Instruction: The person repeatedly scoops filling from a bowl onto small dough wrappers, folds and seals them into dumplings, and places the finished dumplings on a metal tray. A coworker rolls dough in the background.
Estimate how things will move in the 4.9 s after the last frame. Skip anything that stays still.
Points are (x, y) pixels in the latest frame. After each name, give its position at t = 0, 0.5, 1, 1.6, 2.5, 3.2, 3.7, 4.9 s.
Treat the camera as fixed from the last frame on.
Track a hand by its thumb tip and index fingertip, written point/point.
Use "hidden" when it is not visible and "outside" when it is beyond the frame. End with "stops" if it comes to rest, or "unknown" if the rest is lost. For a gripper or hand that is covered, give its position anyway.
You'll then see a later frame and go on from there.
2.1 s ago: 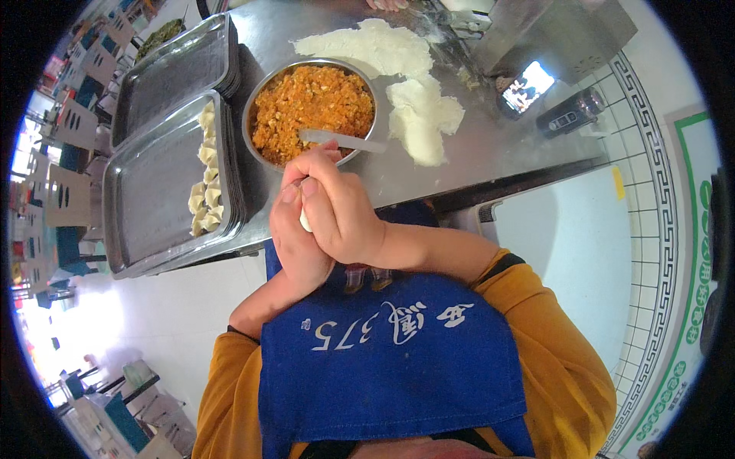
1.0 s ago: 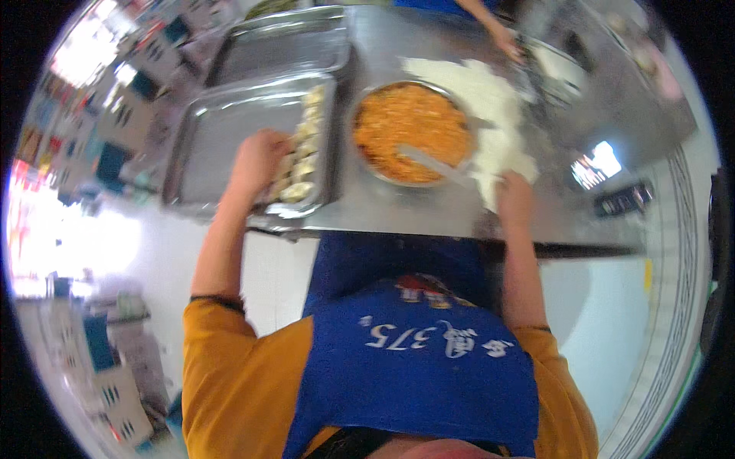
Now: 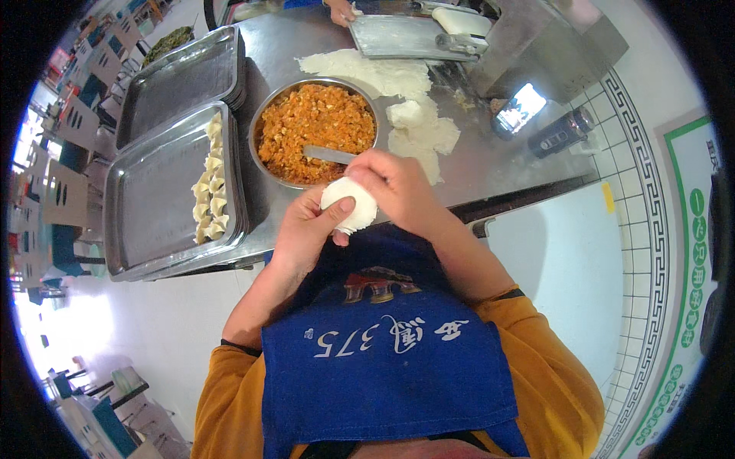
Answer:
flat metal filling spatula: (333, 155) (329, 157) (334, 154) (339, 150) (335, 166) (334, 195) (321, 200) (353, 156)
dumpling dough wrapper: (349, 203) (321, 218) (299, 204) (301, 200) (298, 197) (297, 196) (289, 197) (318, 199)
left hand: (350, 201)/(357, 192) (300, 202)/(319, 202) (284, 197)/(297, 189) (282, 192)/(299, 186) (280, 190)/(297, 181) (292, 200)/(295, 186) (284, 199)/(291, 186) (310, 187)/(328, 182)
right hand: (355, 173)/(354, 170) (360, 182)/(355, 161) (365, 122)/(358, 112) (361, 154)/(360, 147) (360, 180)/(357, 171) (351, 212)/(342, 199) (344, 220)/(332, 203) (332, 198)/(336, 192)

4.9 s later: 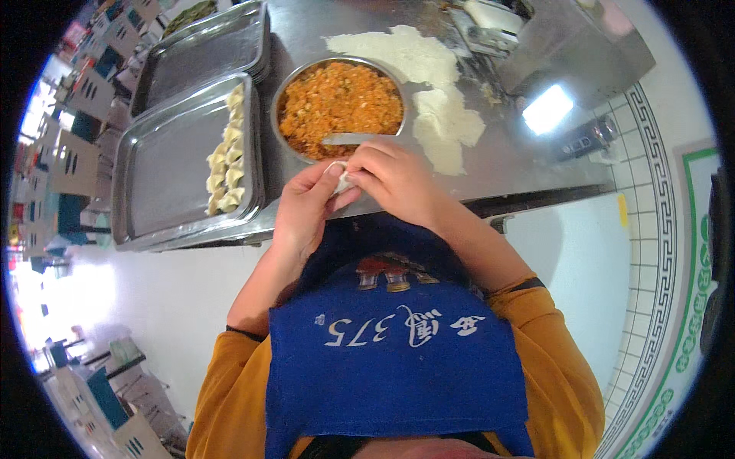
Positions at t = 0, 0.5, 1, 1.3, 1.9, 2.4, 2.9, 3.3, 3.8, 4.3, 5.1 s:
flat metal filling spatula: (358, 139) (358, 139) (358, 139) (358, 139) (358, 139) (358, 139) (358, 139) (358, 139) (358, 139) (358, 139) (328, 145)
dumpling dough wrapper: (340, 178) (349, 184) (356, 177) (346, 167) (326, 184) (266, 143) (222, 132) (221, 136) (219, 142) stops
dumpling dough wrapper: hidden hidden hidden hidden hidden hidden hidden hidden (376, 234) (325, 218) (317, 188)
left hand: (332, 165)/(351, 162) (339, 176)/(348, 172) (338, 164)/(361, 183) (325, 154)/(355, 138) (317, 162)/(353, 133) (244, 142)/(271, 134) (221, 132)/(217, 127) (251, 147)/(251, 136) (364, 209)/(388, 222) (327, 217)/(330, 211) (306, 172)/(318, 169)
right hand: (354, 179)/(359, 173) (360, 177)/(363, 170) (362, 159)/(354, 167) (351, 152)/(344, 157) (331, 160)/(322, 152) (442, 118)/(433, 120) (448, 151)/(454, 141) (450, 149)/(454, 143) (382, 209)/(382, 202) (354, 219)/(344, 209) (403, 151)/(381, 130)

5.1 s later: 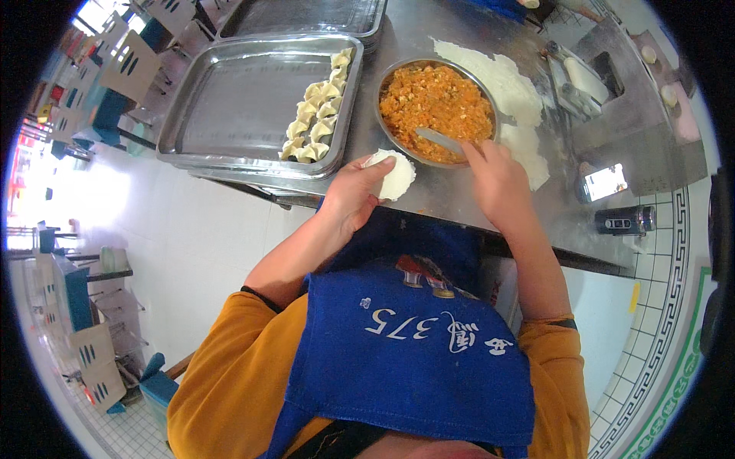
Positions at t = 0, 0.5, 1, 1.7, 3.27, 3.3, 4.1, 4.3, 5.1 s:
flat metal filling spatula: (443, 140) (437, 131) (427, 159) (427, 159) (428, 157) (429, 159) hidden hidden (466, 163)
dumpling dough wrapper: (392, 174) (394, 162) (395, 160) (397, 160) (395, 158) (396, 159) (395, 166) (412, 161) (438, 198)
left hand: (388, 155)/(398, 158) (378, 142)/(394, 144) (379, 139)/(396, 143) (380, 142)/(400, 143) (384, 148)/(399, 145) (384, 149)/(400, 146) (395, 146)/(406, 144) (394, 143)/(409, 142) (420, 178)/(419, 177)
right hand: (483, 172)/(470, 145) (460, 140)/(457, 132) (454, 177)/(450, 162) (455, 180)/(453, 169) (457, 172)/(453, 163) (457, 178)/(454, 167) (483, 179)/(469, 156) (468, 170)/(468, 157) (435, 194)/(440, 193)

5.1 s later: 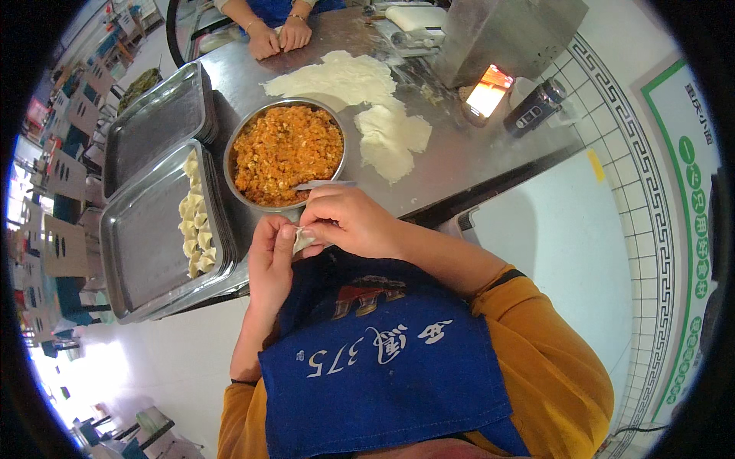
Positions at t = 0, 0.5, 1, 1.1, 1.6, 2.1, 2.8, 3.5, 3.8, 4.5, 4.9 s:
dumpling dough wrapper: (303, 240) (311, 236) (292, 223) (286, 234) (280, 244) (203, 234) (176, 186) (180, 188) stops
dumpling dough wrapper: hidden hidden hidden hidden hidden hidden hidden hidden hidden (407, 137) (329, 231)
left hand: (290, 227)/(295, 224) (294, 223)/(318, 231) (277, 204)/(303, 175) (273, 209)/(296, 174) (263, 214)/(296, 182) (181, 232)/(206, 203) (178, 187)/(176, 187) (184, 179)/(178, 171) (267, 249)/(268, 220) (321, 253)/(326, 229) (332, 230)/(332, 219)
right hand: (309, 233)/(314, 228) (301, 226)/(305, 230) (284, 202)/(277, 201) (282, 205)/(274, 205) (274, 220)/(271, 209) (394, 127)/(399, 119) (396, 162)/(408, 150) (398, 161)/(405, 158) (397, 156)/(401, 155) (401, 133)/(405, 121) (337, 221)/(322, 193)

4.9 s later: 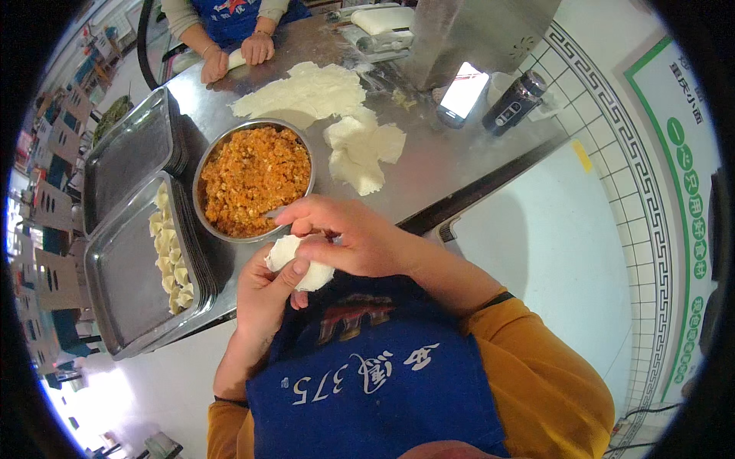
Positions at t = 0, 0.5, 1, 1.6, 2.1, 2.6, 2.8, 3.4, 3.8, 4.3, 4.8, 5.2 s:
flat metal filling spatula: (276, 212) (276, 212) (273, 209) (269, 206) (276, 218) (267, 217) (264, 225) (267, 251) (265, 210) (265, 210) (265, 210) hidden
dumpling dough wrapper: (300, 262) (279, 260) (292, 284) (261, 262) (256, 250) (251, 249) (250, 248) (242, 260) (246, 253) (258, 264) (272, 260) (257, 239)
left hand: (303, 260)/(304, 246) (276, 264)/(281, 250) (284, 279)/(283, 273) (267, 254)/(266, 246) (237, 244)/(251, 234) (232, 246)/(249, 231) (233, 245)/(248, 231) (231, 256)/(240, 242) (230, 247)/(242, 231) (260, 247)/(268, 246) (266, 250)/(295, 248) (240, 233)/(265, 220)
right hand: (305, 252)/(287, 224) (316, 198)/(322, 177) (289, 224)/(287, 219) (294, 195)/(294, 191) (299, 213)/(297, 209) (296, 221)/(288, 212) (288, 219)/(282, 215) (316, 253)/(290, 246) (279, 250)/(273, 237) (273, 253)/(273, 245) (276, 244)/(276, 244) (262, 217)/(262, 220)

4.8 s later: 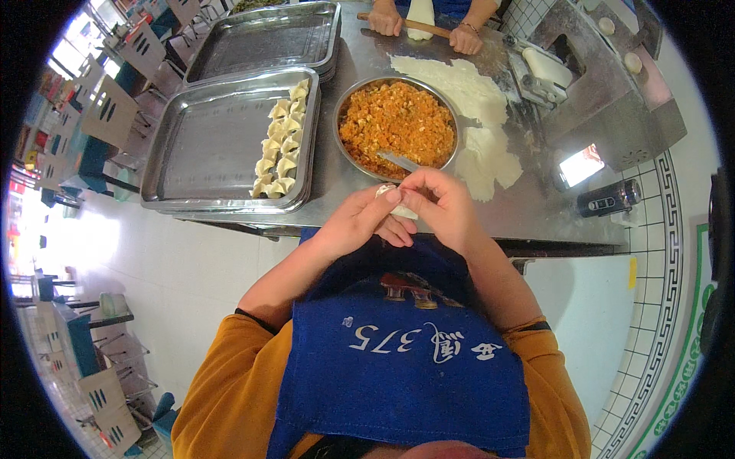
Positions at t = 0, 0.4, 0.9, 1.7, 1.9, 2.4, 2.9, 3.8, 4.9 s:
flat metal filling spatula: (400, 162) hidden hidden (411, 166) (412, 167) (418, 172) stops
dumpling dough wrapper: (399, 203) (401, 177) (395, 203) (289, 111) (268, 89) (274, 90) (288, 91) stops
left hand: (396, 192)/(411, 206) (386, 164)/(406, 167) (391, 173)/(422, 154) (271, 97)/(296, 108) (271, 84)/(266, 88) (282, 88)/(279, 80) (364, 262)/(380, 244) (384, 253)/(392, 241) (393, 253)/(399, 247)
right hand: (404, 193)/(403, 192) (410, 164)/(405, 166) (405, 174)/(392, 166) (448, 161)/(437, 159) (447, 179)/(441, 180) (533, 160)/(530, 159) (475, 167)/(480, 160) (481, 160)/(486, 159) (518, 156)/(509, 152)

